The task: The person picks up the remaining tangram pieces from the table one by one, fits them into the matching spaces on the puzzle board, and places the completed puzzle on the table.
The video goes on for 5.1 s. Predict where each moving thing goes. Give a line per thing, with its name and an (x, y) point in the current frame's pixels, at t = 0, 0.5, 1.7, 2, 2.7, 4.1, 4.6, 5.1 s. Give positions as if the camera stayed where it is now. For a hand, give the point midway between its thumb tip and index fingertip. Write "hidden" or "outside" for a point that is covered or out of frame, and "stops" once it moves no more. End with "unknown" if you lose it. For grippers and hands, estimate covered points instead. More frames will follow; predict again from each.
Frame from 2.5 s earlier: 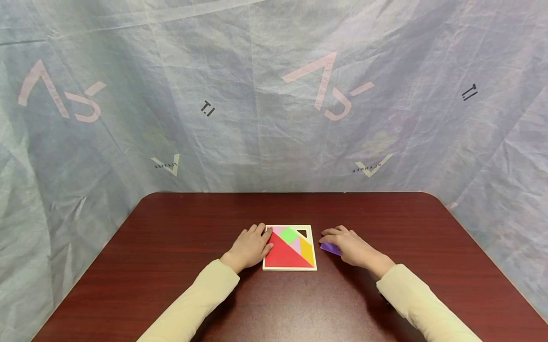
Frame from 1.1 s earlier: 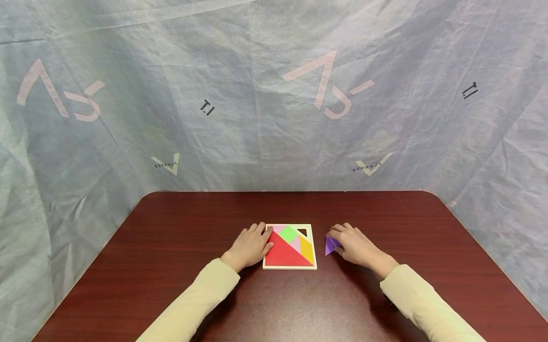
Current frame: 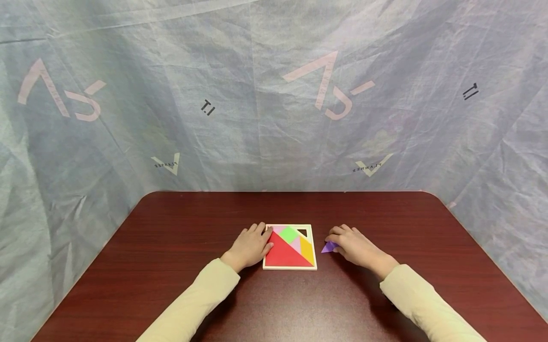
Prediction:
purple triangle tangram piece: (330, 247) (328, 246) (326, 245) (324, 243) (324, 243) (327, 236) (323, 232) (313, 231)
right hand: (331, 247) (330, 247) (329, 245) (328, 244) (330, 243) (336, 238) (332, 234) (321, 233)

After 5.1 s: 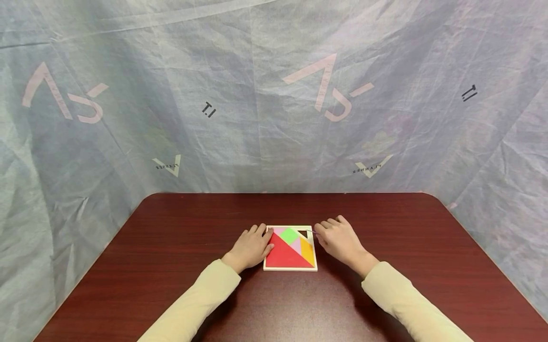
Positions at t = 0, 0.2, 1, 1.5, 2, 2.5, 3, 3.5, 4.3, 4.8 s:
purple triangle tangram piece: (313, 232) (310, 231) (301, 228) stops
right hand: (321, 234) (319, 233) (309, 230) (306, 229) (305, 229) (305, 229) (303, 231) stops

